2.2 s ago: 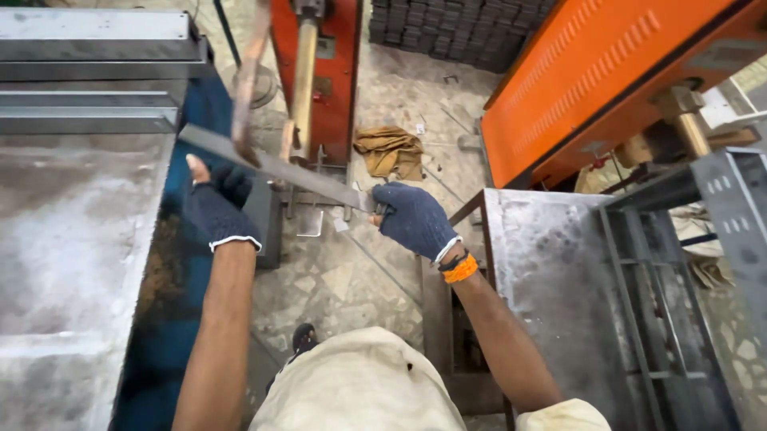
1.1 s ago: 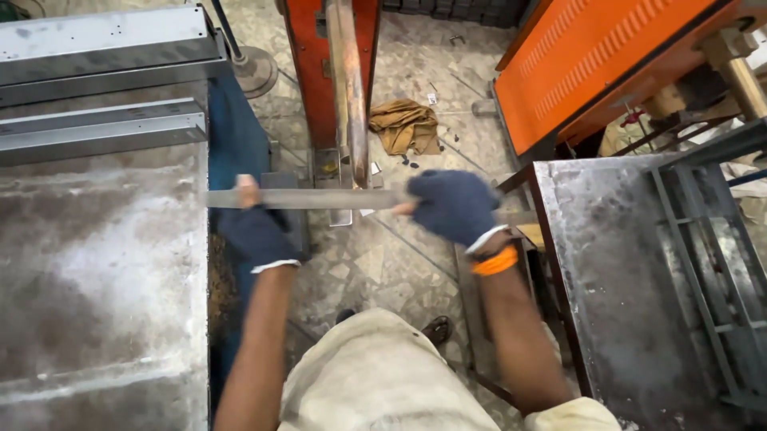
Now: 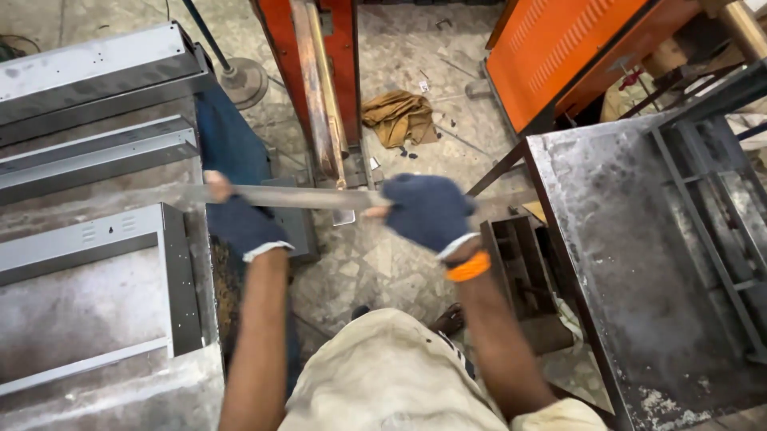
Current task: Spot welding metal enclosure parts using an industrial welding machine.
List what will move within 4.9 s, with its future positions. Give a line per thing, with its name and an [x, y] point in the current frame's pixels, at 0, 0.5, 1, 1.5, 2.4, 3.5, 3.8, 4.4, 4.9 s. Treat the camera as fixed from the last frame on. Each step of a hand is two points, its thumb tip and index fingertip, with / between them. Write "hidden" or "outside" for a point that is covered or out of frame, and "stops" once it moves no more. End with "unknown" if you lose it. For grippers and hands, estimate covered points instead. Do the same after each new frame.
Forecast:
flat metal file with dark handle: [318, 198] [377, 178] [382, 175] [359, 169] [396, 165] [349, 172] [352, 174] [354, 190] [285, 197]
left hand: [213, 175]/[237, 200] [284, 167]/[290, 168] [288, 166]/[293, 169] [261, 160]/[278, 163] [290, 157]/[304, 160] [253, 174]/[270, 176] [259, 170]/[271, 161] [266, 191]/[273, 191] [186, 185]/[205, 204]
right hand: [365, 211]/[390, 202] [427, 192]/[449, 172] [435, 184]/[452, 164] [420, 176]/[445, 158] [455, 175]/[474, 158] [411, 178]/[435, 159] [415, 182]/[439, 164] [422, 196]/[433, 173] [341, 207]/[366, 194]

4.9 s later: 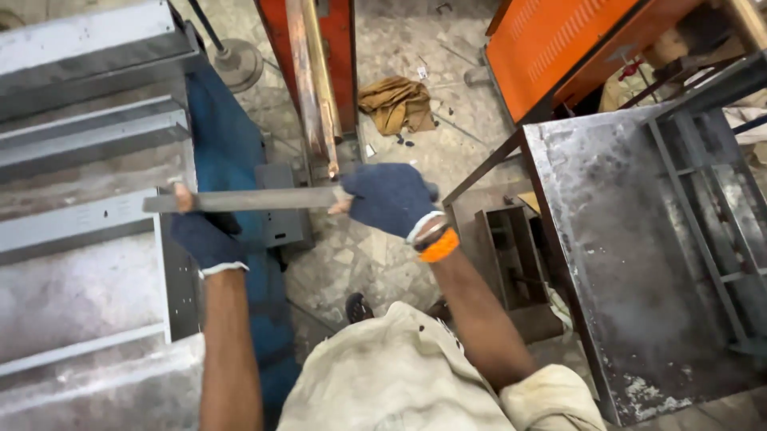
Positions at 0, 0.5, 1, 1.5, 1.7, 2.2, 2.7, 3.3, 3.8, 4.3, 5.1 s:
flat metal file with dark handle: [276, 199] [302, 177] [341, 175] [374, 226] [399, 238] [399, 162] [333, 162] [347, 213] [504, 209] [537, 183] [564, 202]
left hand: [176, 187]/[195, 205] [190, 176]/[206, 198] [230, 176]/[241, 187] [300, 217]/[306, 219] [332, 224]/[341, 230] [288, 173]/[301, 176] [209, 175]/[230, 184] [258, 198]/[265, 202] [479, 195]/[481, 200] [523, 190]/[523, 193] [260, 233]/[240, 228]
right hand: [332, 209]/[357, 195] [351, 182]/[384, 168] [388, 178]/[401, 160] [442, 241]/[444, 212] [483, 248]/[478, 225] [525, 137]/[544, 122] [453, 125]/[478, 128] [451, 215]/[459, 188] [556, 261]/[565, 242] [570, 214]/[573, 218] [379, 256]/[378, 236]

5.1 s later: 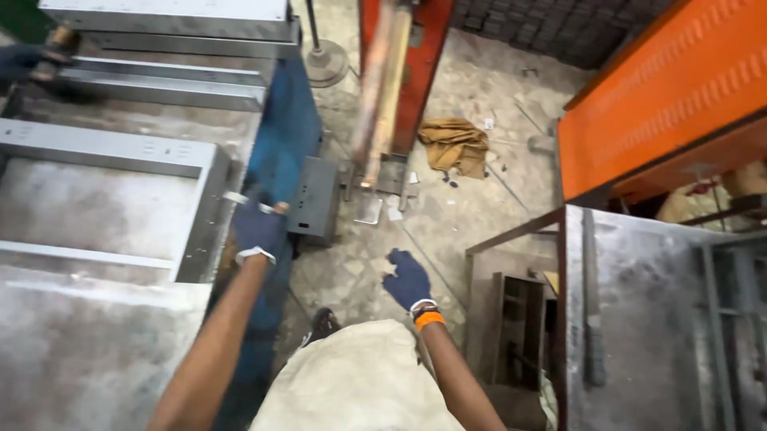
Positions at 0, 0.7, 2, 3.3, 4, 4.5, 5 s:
grey sheet metal enclosure frame: [96, 204] [82, 180] [483, 367] [372, 304] [325, 255] [323, 238] [323, 228]
small metal strip: [246, 201] [179, 191] hidden [356, 262] [339, 202] [327, 159] hidden
left hand: [284, 207]/[269, 196] [209, 199]/[205, 196] [447, 317]/[445, 300] [374, 253]/[381, 252] [302, 191]/[309, 166] [334, 163]/[341, 153] [354, 169]/[359, 147]
right hand: [383, 273]/[390, 254] [338, 274]/[346, 261] [472, 318]/[466, 289] [387, 251]/[420, 211] [359, 251]/[404, 192] [366, 250]/[403, 182] [355, 235]/[411, 182]

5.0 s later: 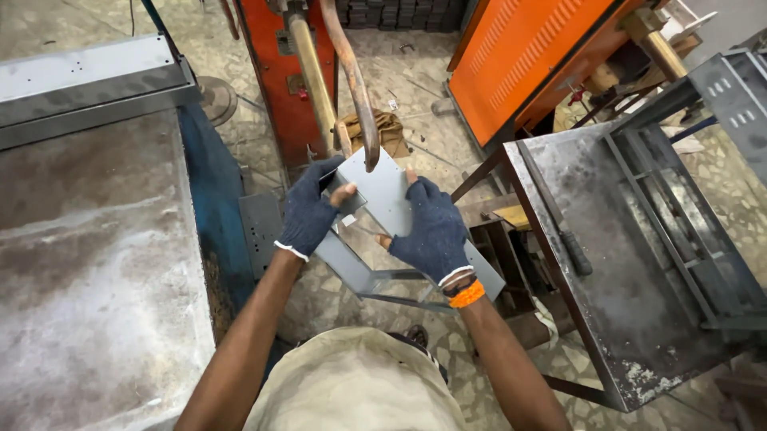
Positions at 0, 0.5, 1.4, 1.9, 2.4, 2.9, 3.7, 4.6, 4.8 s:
grey sheet metal enclosure frame: [401, 233] [403, 233] [408, 233] [407, 234] [413, 233] [414, 231] [410, 233] [425, 234] [425, 234]
left hand: [351, 182]/[342, 162] [358, 186]/[342, 166] [356, 180]/[340, 152] [353, 174]/[334, 142] [351, 178]/[336, 148] [350, 176]/[342, 163] stops
right hand: [381, 241]/[414, 170] [378, 240]/[417, 172] [390, 240]/[412, 168] [391, 244]/[410, 170] [391, 242]/[409, 169] [395, 239]/[413, 169] [394, 242]/[405, 169] [401, 235]/[407, 170] [402, 239]/[407, 172]

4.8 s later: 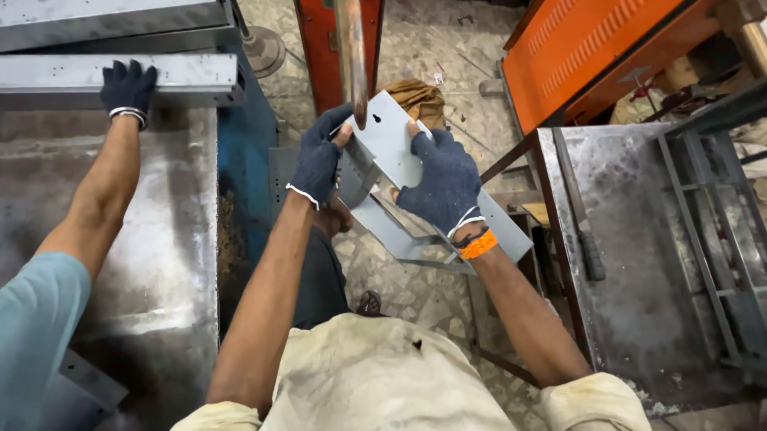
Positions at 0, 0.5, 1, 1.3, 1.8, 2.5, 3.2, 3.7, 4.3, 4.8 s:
right hand: [395, 193]/[410, 123] [393, 195]/[412, 121] [391, 191]/[415, 114] [392, 192]/[418, 115] [384, 188]/[422, 111] [385, 188]/[427, 117] [391, 188]/[435, 114] [389, 185]/[432, 110] [387, 188]/[431, 113] [385, 184]/[428, 117]

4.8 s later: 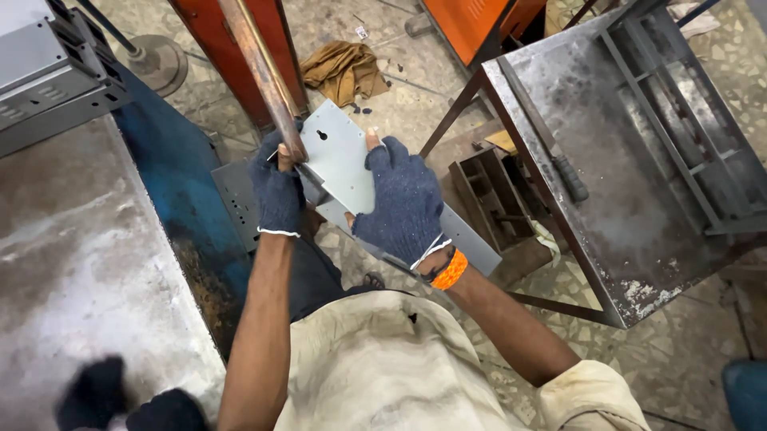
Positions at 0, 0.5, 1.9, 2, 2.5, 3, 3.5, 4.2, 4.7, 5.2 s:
grey sheet metal enclosure frame: [386, 194] [383, 197] [384, 205] [384, 210] [385, 211] [384, 212] [384, 209] [376, 198] [382, 199] [397, 194]
left hand: [284, 146]/[295, 134] [282, 144]/[295, 139] [293, 153]/[293, 138] [299, 174]/[285, 143] [331, 180]/[289, 149] [334, 178]/[289, 147] [324, 180]/[289, 153] [317, 170]/[275, 145] [319, 174]/[278, 138] [343, 188]/[293, 159]
right hand: [352, 213]/[375, 132] [344, 216]/[371, 131] [348, 215]/[371, 141] [349, 219]/[371, 141] [348, 218]/[369, 138] [346, 219]/[369, 141] [360, 200]/[366, 148] [334, 210]/[357, 131] [342, 207]/[358, 130] [364, 209]/[367, 132]

